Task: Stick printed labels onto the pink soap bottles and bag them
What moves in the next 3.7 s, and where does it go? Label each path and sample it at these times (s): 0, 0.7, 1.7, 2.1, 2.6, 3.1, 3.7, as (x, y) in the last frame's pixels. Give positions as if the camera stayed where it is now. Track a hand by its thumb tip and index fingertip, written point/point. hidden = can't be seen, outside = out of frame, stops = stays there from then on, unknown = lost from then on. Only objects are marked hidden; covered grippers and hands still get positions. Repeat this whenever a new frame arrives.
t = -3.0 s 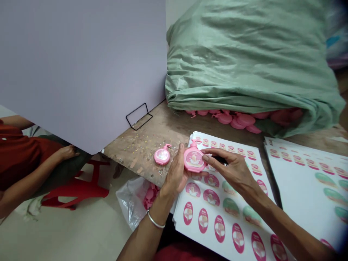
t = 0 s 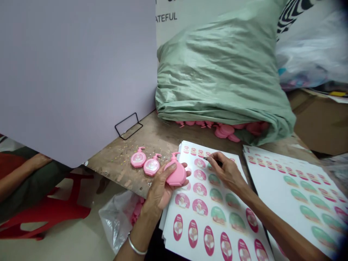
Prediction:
pink soap bottle: (175, 173) (188, 169) (188, 171) (188, 169) stops
small black blade tool: (213, 160) (214, 165) (215, 160) hidden hidden hidden (207, 166)
pink printed label: (200, 163) (200, 163) (200, 163) (202, 153) (189, 167) stops
left hand: (176, 164)/(176, 161) (193, 163)/(189, 160) (195, 165)/(191, 161) (193, 164)/(189, 159) (179, 156)/(191, 158) (178, 156)/(189, 156) (176, 155)/(189, 156)
right hand: (209, 157)/(211, 162) (211, 163)/(211, 166) (204, 159)/(212, 163) (209, 151)/(216, 160) (197, 165)/(194, 162) stops

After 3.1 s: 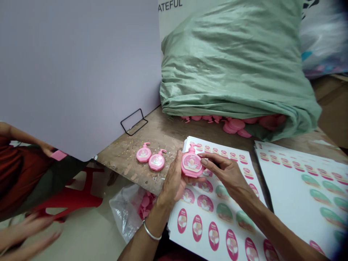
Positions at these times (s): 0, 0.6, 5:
pink soap bottle: (192, 164) (192, 164) (149, 154)
left hand: (182, 151)/(194, 152) (180, 151)/(194, 152) (161, 156)/(162, 151)
right hand: (201, 161)/(198, 157) (200, 161)/(198, 157) (193, 146)/(192, 155)

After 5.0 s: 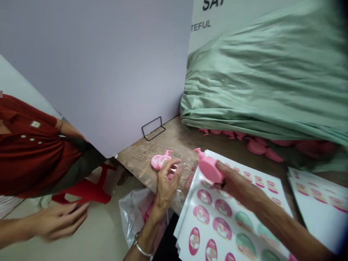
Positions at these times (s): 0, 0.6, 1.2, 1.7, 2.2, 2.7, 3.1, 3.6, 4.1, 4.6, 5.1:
pink soap bottle: (210, 169) (199, 188) (204, 194) (214, 197) (215, 198) (216, 200) (216, 200) (213, 194) stops
small black blade tool: hidden (211, 189) (245, 190) (246, 199) (248, 199) (249, 196) (249, 189) (252, 196) (241, 197) stops
pink printed label: hidden hidden (229, 195) (229, 195) (229, 195) (229, 193) (229, 191) (225, 192) (216, 199) stops
left hand: (181, 166)/(182, 161) (198, 189)/(193, 177) (213, 188)/(209, 184) (223, 190)/(219, 187) (224, 192)/(220, 188) (225, 196)/(223, 192) (223, 195)/(221, 188) (206, 176)/(210, 172) (200, 173)/(211, 174) (199, 173)/(217, 179) (198, 172)/(218, 179)
right hand: (216, 162)/(214, 171) (192, 197)/(201, 183) (240, 188)/(240, 189) (240, 196)/(240, 198) (242, 196)/(242, 200) (236, 192)/(244, 196) (230, 185)/(242, 192) (233, 190)/(228, 186) (225, 196)/(219, 187) stops

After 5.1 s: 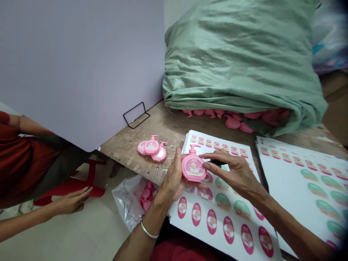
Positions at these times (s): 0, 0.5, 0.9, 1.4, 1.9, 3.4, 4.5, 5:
pink soap bottle: (194, 167) (194, 168) (193, 167) (194, 167) (189, 164) (169, 150) (175, 149) (175, 149)
pink soap bottle: hidden hidden hidden hidden hidden (222, 125) (176, 168) (186, 171)
small black blade tool: (216, 162) (217, 162) (216, 162) (217, 162) (211, 155) hidden (216, 158) (207, 157)
pink printed label: (194, 167) (194, 167) (194, 167) (196, 167) (190, 164) hidden (175, 149) (175, 149)
left hand: (180, 149)/(198, 152) (180, 149)/(197, 151) (179, 148)/(198, 151) (196, 155)/(202, 155) (183, 153)/(186, 153) (171, 148)/(169, 147) (184, 161)/(181, 156) (192, 166)/(187, 160)
right hand: (203, 164)/(199, 159) (204, 164)/(200, 158) (203, 163)/(200, 158) (203, 163)/(200, 158) (197, 159)/(203, 140) (220, 122)/(225, 126) (209, 154)/(212, 160) (202, 157)/(203, 159)

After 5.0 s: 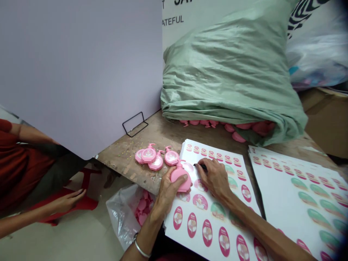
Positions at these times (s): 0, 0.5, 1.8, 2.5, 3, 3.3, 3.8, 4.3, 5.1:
small black blade tool: (202, 166) (201, 168) (209, 159) (206, 170) stops
pink printed label: (200, 186) (200, 186) (189, 152) (186, 177) stops
left hand: (187, 175)/(183, 168) (187, 176)/(185, 169) (194, 182)/(191, 175) (179, 162)/(190, 163) (180, 161)/(192, 162) (179, 160)/(191, 162) (179, 160)/(188, 160) (174, 158)/(191, 160) (173, 157)/(192, 161)
right hand: (197, 165)/(199, 167) (195, 166)/(200, 169) (196, 151)/(203, 158) (195, 174)/(190, 168) stops

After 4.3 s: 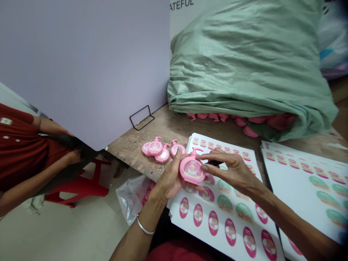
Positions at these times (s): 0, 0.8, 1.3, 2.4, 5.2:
pink soap bottle: (192, 169) (192, 169) (193, 169) (177, 172) (174, 163)
small black blade tool: (214, 163) (214, 163) (216, 162) (212, 149) (205, 184)
pink printed label: (192, 169) (193, 169) (194, 169) (178, 171) (174, 162)
left hand: (181, 150)/(198, 153) (180, 149)/(200, 154) (198, 166)/(201, 156) (174, 162)/(175, 160) unknown
right hand: (201, 167)/(195, 159) (201, 165)/(196, 159) (202, 166)/(196, 158) (197, 153)/(203, 145) (207, 188)/(190, 157)

